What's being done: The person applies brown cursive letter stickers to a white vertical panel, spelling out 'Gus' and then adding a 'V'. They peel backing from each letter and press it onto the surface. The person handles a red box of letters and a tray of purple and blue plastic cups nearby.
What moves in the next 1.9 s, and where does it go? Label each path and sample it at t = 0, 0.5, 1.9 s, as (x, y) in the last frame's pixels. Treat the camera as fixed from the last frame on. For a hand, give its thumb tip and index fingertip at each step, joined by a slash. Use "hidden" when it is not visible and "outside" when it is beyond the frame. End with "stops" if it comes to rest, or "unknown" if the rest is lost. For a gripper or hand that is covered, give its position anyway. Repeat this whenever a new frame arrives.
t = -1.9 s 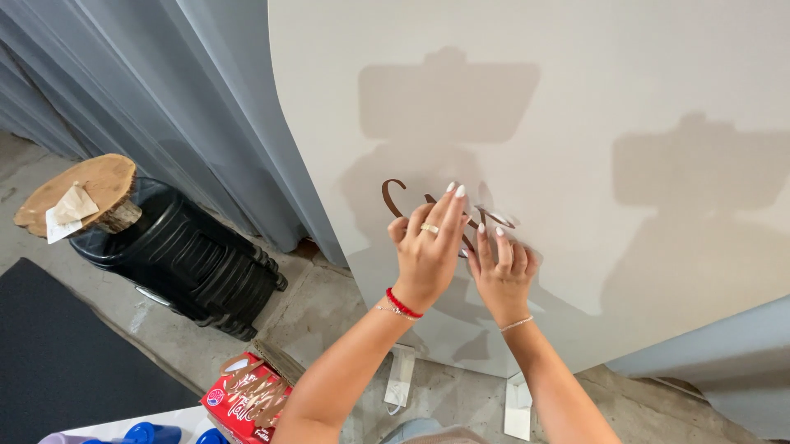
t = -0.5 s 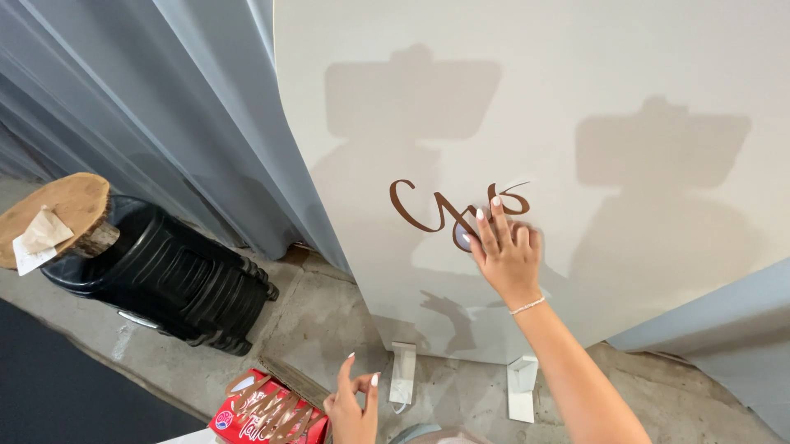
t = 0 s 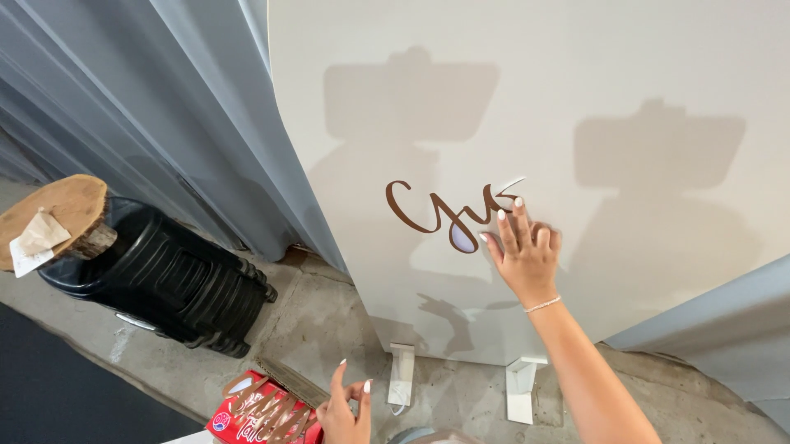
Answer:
left hand: (367, 387)/(344, 362) (363, 389)/(340, 363) (361, 398)/(334, 377)
right hand: (482, 233)/(500, 214) (488, 220)/(505, 198) (482, 243)/(493, 223)

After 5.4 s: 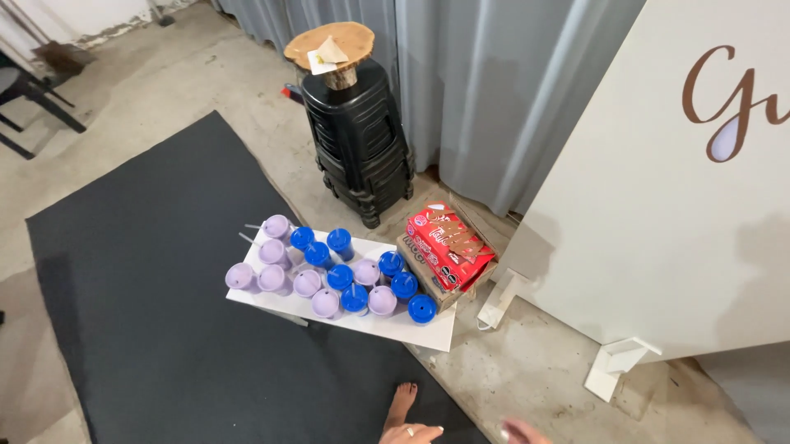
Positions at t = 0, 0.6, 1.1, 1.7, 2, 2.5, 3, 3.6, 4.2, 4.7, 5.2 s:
brown cursive 'an' sticker with white patch: (453, 234) (453, 234) (452, 230) (451, 228) (470, 239) (517, 310) (525, 316) (461, 307) (481, 301) (513, 332) (533, 359)
left hand: (441, 438)/(444, 421) (436, 219)/(430, 205) (426, 207)/(429, 209) (467, 201)/(477, 196) (473, 204)/(487, 208) (489, 275)/(495, 275) (487, 290)/(492, 288) (436, 270)/(440, 268) (452, 250)/(469, 275) (469, 294)/(474, 312) (500, 314)/(503, 312)
right hand: (500, 412)/(500, 401) (477, 273)/(477, 264) (480, 264)/(483, 253) (442, 244)/(450, 243) (463, 254)/(458, 255) (537, 314)/(539, 305) (573, 347)/(578, 326) (478, 330)/(482, 314) (495, 306)/(490, 304) (525, 334)/(524, 333) (599, 366)/(592, 350)

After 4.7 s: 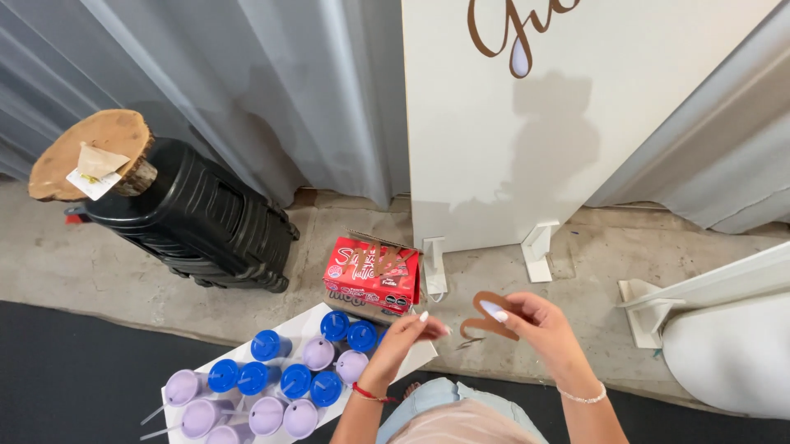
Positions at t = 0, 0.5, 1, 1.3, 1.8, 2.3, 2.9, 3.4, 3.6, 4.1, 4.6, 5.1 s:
brown cursive 'an' sticker with white patch: (486, 321) (517, 333) (512, 318) (551, 321) (459, 334) (367, 390) (346, 367) (358, 346) (362, 329) (351, 304) (317, 301) (316, 313)
brown 'V' letter sticker: hidden hidden hidden hidden hidden (381, 267) (375, 263) (388, 255) (424, 262) (492, 308) (494, 330) (538, 321)
left hand: (428, 316)/(444, 328) (469, 317)/(468, 311) (481, 326)/(476, 323) (498, 332)/(495, 334) (408, 353)/(413, 345) (312, 404)/(317, 394) (303, 369)/(310, 362) (324, 339)/(328, 335) (327, 320)/(330, 319) (314, 306)/(315, 301) (280, 317)/(280, 314) (285, 330)/(285, 328)
right hand: (497, 316)/(494, 313) (565, 300)/(549, 288) (567, 340)/(510, 313) (527, 342)/(519, 332) (463, 348)/(450, 330) (393, 275)/(383, 268) (380, 263)/(379, 262) (398, 253)/(397, 252) (435, 264)/(433, 259) (490, 323)/(490, 316) (496, 342)/(499, 343) (529, 340)/(527, 340)

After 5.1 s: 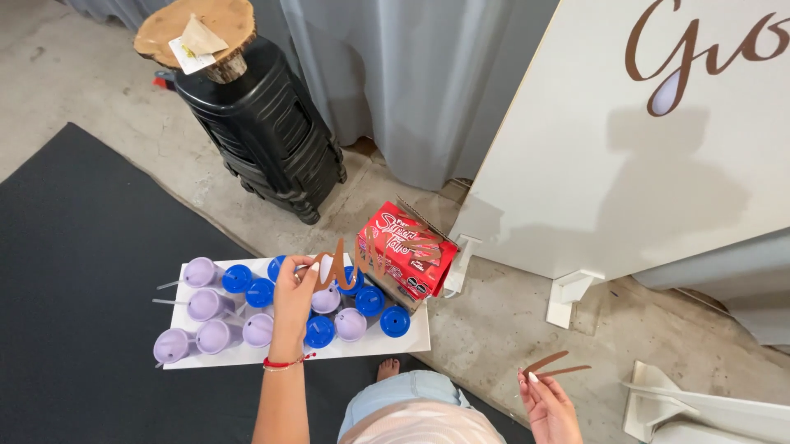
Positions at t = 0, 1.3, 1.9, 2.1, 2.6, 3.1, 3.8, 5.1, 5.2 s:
brown cursive 'an' sticker with white patch: (348, 264) (458, 309) (430, 249) (421, 246) (406, 250) (414, 244) stops
brown 'V' letter sticker: (552, 366) (421, 322) (448, 339) (459, 346) (472, 369) (568, 397) outside outside outside
left hand: (315, 267)/(316, 265) (429, 306)/(430, 301) (402, 243)/(403, 244) (390, 240)/(391, 239) (383, 229)/(374, 233) (554, 381)/(560, 372) outside outside outside
right hand: (534, 379)/(532, 378) (417, 346)/(420, 348) (440, 362)/(441, 368) (449, 369)/(452, 374) (463, 390)/(464, 391) (550, 423)/(551, 421) outside outside outside

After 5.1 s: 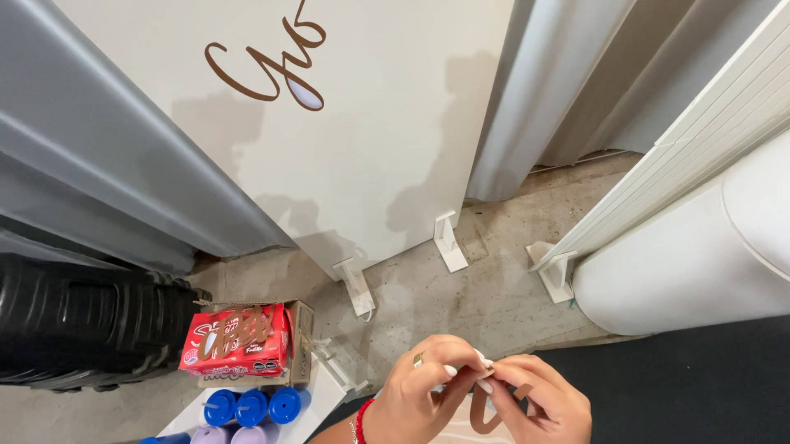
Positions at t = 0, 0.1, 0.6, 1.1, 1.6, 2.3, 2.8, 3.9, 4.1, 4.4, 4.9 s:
brown 'V' letter sticker: (491, 401) (486, 399) (491, 410) (493, 441) (494, 441) outside outside (492, 411) (489, 401) (477, 395) (464, 405)
white V-shaped backing paper: hidden hidden hidden hidden hidden hidden hidden (494, 384) (492, 370) (482, 362) (476, 362)
left hand: (473, 366)/(453, 371) (473, 365)/(444, 353) (481, 390)/(443, 368) (485, 414)/(442, 433) (487, 415)/(443, 409) (486, 409)/(451, 441) (491, 406)/(451, 431) (445, 403)/(470, 402) (444, 400)/(437, 426) (414, 428)/(432, 410) (417, 404)/(407, 426)
right hand: (485, 375)/(484, 376) (482, 376)/(483, 378) (492, 399)/(491, 404) (499, 415)/(497, 422) (493, 415)/(494, 425) (499, 419)/(497, 418) (536, 409)/(502, 410) (505, 368)/(497, 379) (511, 350)/(504, 360) (507, 345)/(509, 351) (492, 364)/(483, 345)

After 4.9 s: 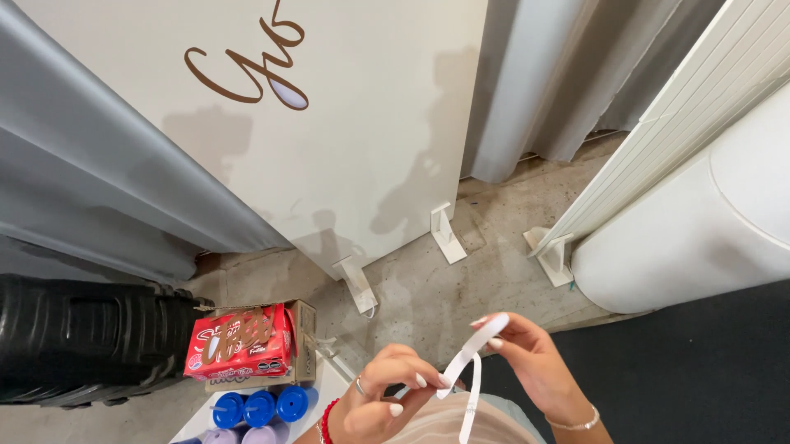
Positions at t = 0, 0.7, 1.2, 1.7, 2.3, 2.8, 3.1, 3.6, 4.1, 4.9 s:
brown 'V' letter sticker: (465, 382) (456, 394) (451, 382) (461, 359) (451, 351) (458, 363) (420, 358) (252, 440) (251, 405) (346, 195)
white V-shaped backing paper: (476, 342) (474, 364) (497, 389) (511, 401) (493, 409) (547, 386) (535, 343) (259, 337) (214, 321) (219, 268)
left hand: (418, 383)/(407, 402) (419, 381)/(380, 410) (407, 380)/(373, 411) (421, 362)/(384, 383) (416, 356)/(354, 380) (406, 350)/(321, 315) (362, 354)/(277, 330) outside (228, 428)/outside (312, 188)/(280, 176)
right hand: (491, 343)/(482, 325) (461, 380)/(458, 372) (480, 374)/(482, 378) (491, 385)/(490, 386) (477, 374)/(483, 376) (560, 365)/(571, 368) (602, 322)/(610, 324) (301, 321)/(298, 323) (260, 316)/(255, 318) (366, 198)/(368, 203)

